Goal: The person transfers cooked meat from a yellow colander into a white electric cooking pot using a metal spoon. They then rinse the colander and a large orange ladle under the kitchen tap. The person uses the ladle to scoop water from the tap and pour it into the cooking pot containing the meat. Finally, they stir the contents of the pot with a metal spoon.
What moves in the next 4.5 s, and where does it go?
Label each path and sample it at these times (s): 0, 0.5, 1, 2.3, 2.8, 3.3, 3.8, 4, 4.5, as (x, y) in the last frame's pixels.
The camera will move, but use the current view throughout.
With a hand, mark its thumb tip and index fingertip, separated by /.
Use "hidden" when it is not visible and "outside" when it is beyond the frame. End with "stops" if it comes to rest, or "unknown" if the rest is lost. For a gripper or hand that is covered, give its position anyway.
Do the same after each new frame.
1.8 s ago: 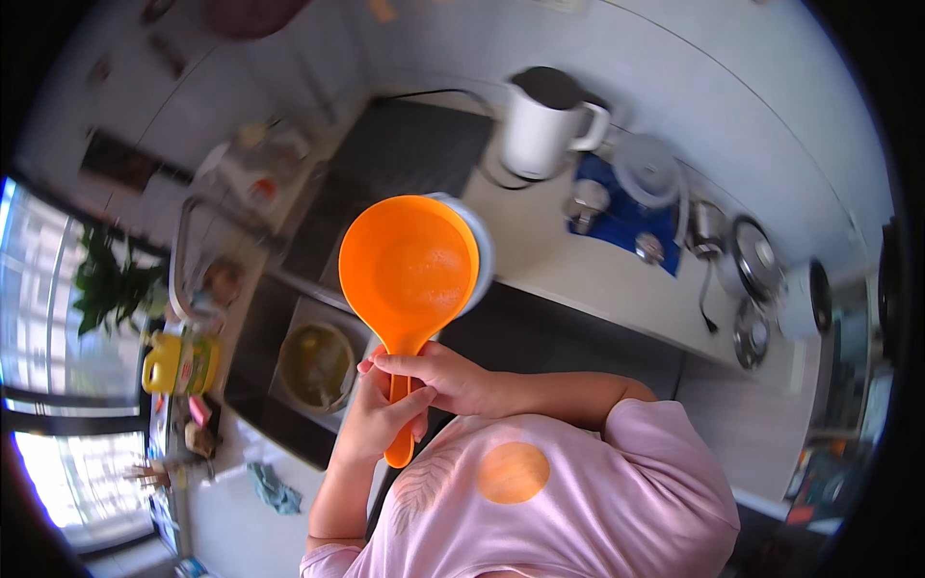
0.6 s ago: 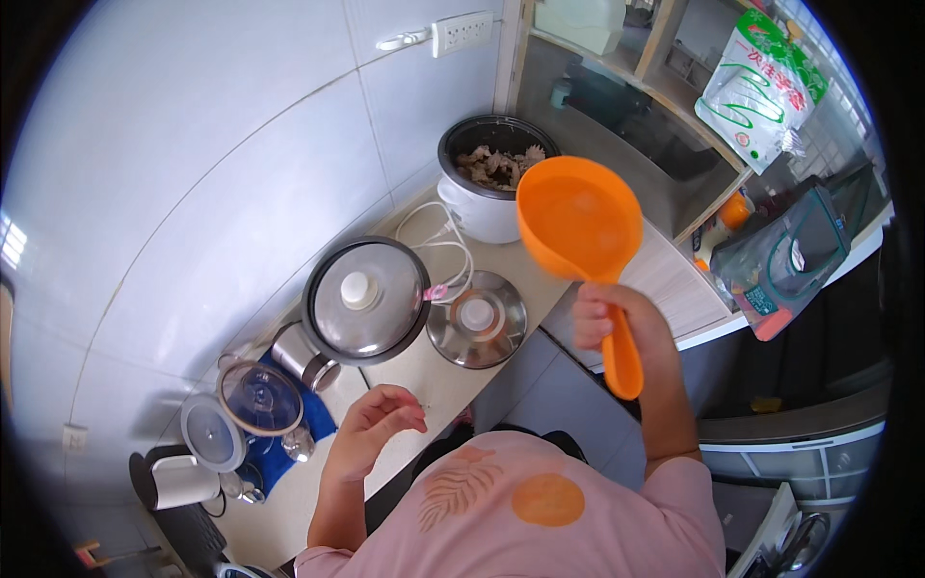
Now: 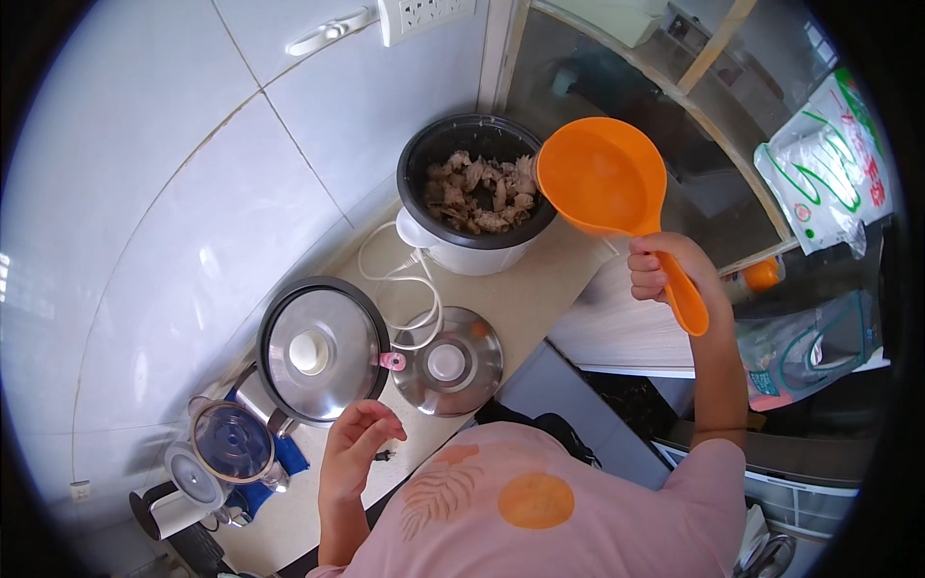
large orange plastic ladle: (607, 188) (601, 171) (592, 159) (458, 206) outside outside outside outside outside
left hand: (387, 424)/(387, 413) (394, 405)/(396, 394) (389, 405)/(391, 395) (425, 481)/(424, 469) outside outside outside outside outside
right hand: (638, 237)/(651, 249) (635, 217)/(642, 226) (618, 212)/(623, 213) (515, 281)/(546, 297) outside outside outside outside outside

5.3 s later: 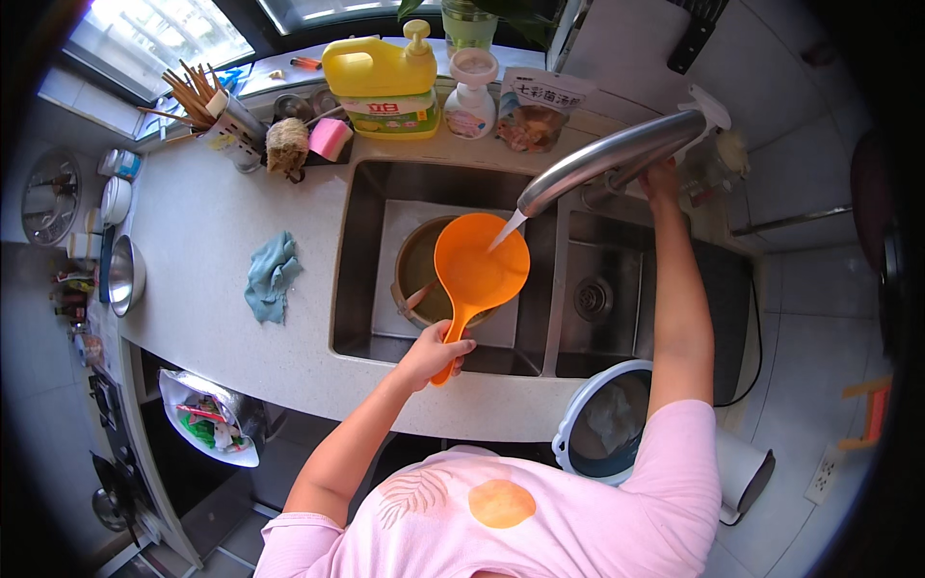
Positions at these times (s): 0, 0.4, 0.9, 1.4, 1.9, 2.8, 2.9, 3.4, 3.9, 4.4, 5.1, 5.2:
large orange plastic ladle: (478, 270) (481, 271) (488, 265) (490, 265) (488, 266) (484, 268) (484, 268) (493, 296) outside outside outside outside
right hand: (644, 152)/(644, 148) (646, 152)/(646, 147) (647, 155)/(648, 152) (646, 156)/(649, 154) (646, 156)/(647, 155) (652, 158)/(644, 155) (652, 159)/(643, 157) (565, 334)/(548, 339) outside outside outside outside

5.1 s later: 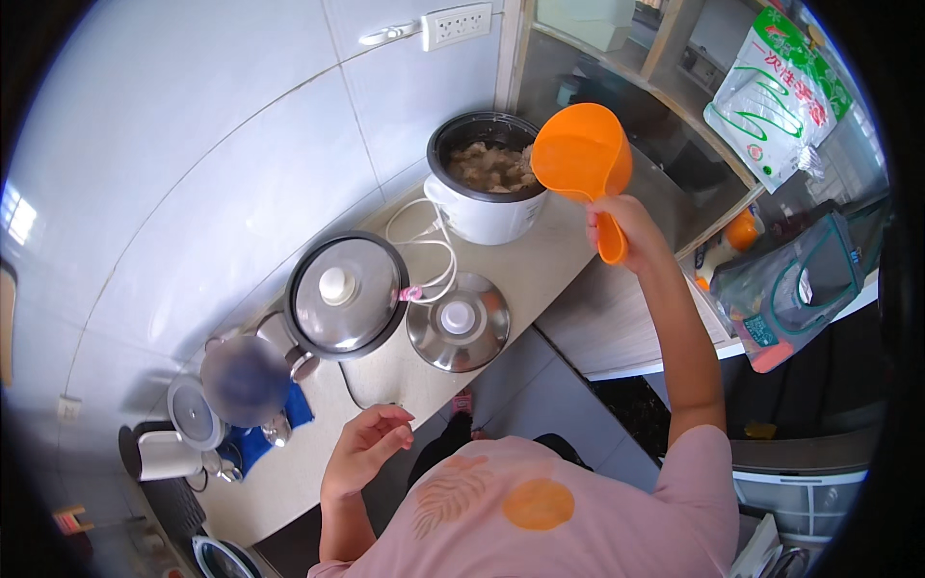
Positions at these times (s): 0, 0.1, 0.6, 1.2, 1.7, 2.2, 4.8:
large orange plastic ladle: (584, 162) (582, 151) (567, 113) (538, 106) (375, 406) (343, 525) hidden
left hand: (405, 430)/(409, 419) (403, 409)/(407, 398) (392, 360)/(397, 351) (423, 376)/(426, 366) (450, 433)/(468, 406) (387, 506)/(395, 492) outside
right hand: (590, 202)/(590, 205) (587, 191)/(586, 190) (570, 184)/(578, 181) (565, 185)/(572, 176) (475, 419)/(474, 433) (420, 511)/(419, 511) unknown

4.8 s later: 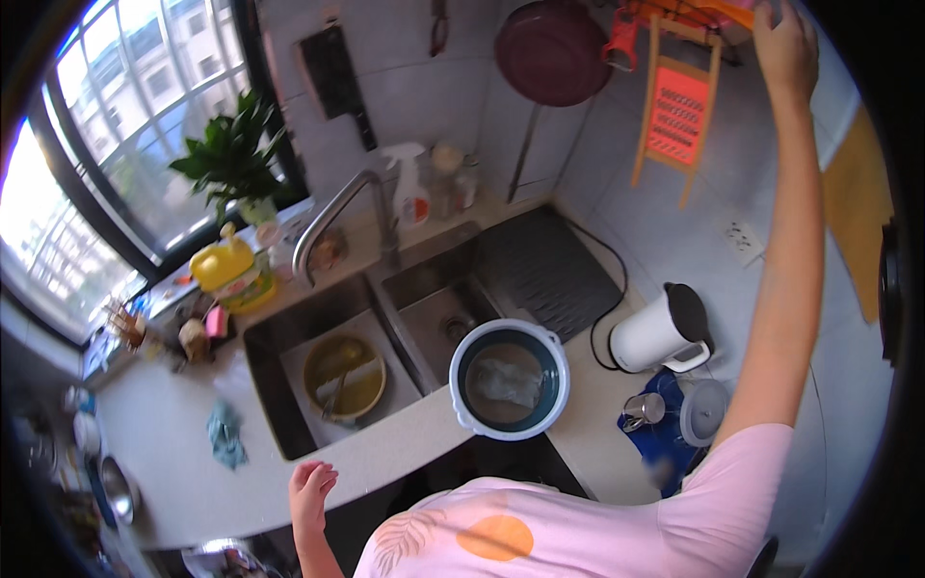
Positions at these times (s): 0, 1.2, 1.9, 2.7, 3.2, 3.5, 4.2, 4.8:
yellow colander bowl: (344, 379) (353, 385) (299, 371) (163, 426) (150, 421) stops
teal cleaning cloth: (225, 435) (225, 435) (225, 435) (225, 435) (225, 435) (225, 435) (241, 416) (235, 405)
left hand: (321, 469)/(320, 466) (325, 414)/(322, 409) (265, 411)/(263, 404) (146, 458)/(145, 450) (143, 453)/(141, 449) (139, 449)/(140, 444) (247, 431)/(237, 412) (234, 406)/(222, 386)

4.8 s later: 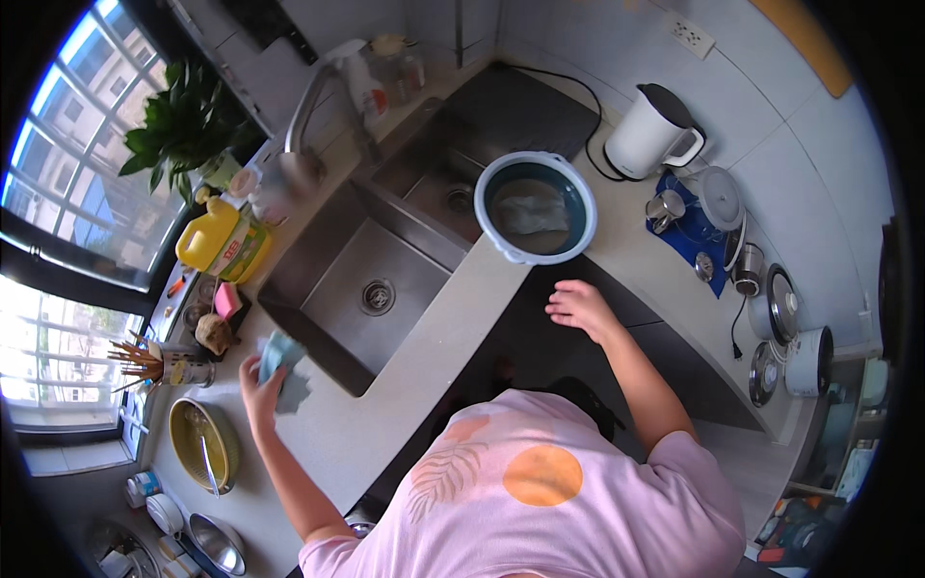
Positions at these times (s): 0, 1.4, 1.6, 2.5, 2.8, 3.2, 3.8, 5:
long metal spoon: (204, 452) (204, 452) (204, 452) (204, 452) (204, 452) (204, 452) (204, 452) (199, 476)
teal cleaning cloth: (282, 367) (299, 430) stops
blue collapsible basin: (535, 208) (441, 250) (413, 262) (501, 227) (526, 221) stops
left hand: (281, 370)/(260, 357) (410, 312)/(411, 308) (389, 323)/(392, 315) (465, 260)/(466, 255) (459, 249)/(454, 234) (455, 393)/(457, 393) (286, 498)/(286, 493) (223, 503)/(231, 502)
right hand: (555, 297)/(554, 287) (507, 256)/(500, 257) (519, 276)/(510, 277) (604, 344)/(597, 341) (571, 374)/(564, 366) (570, 381)/(566, 385) (531, 371)/(528, 367) (484, 388)/(482, 383)

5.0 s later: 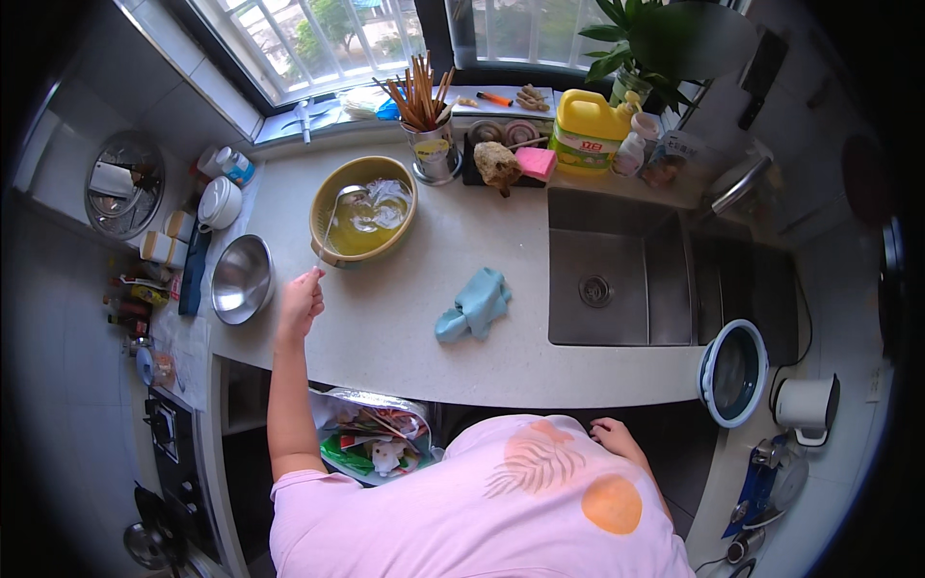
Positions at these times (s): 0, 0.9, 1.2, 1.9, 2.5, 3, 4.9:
long metal spoon: (332, 225) (452, 222) (679, 411) hidden outside outside hidden
left hand: (316, 267)/(323, 274) (408, 265)/(428, 276) (628, 415)/(623, 441) outside outside outside (587, 545)/(583, 540)
right hand: (593, 427)/(591, 423) (575, 462)/(573, 456) (582, 508)/(580, 498) outside outside outside unknown

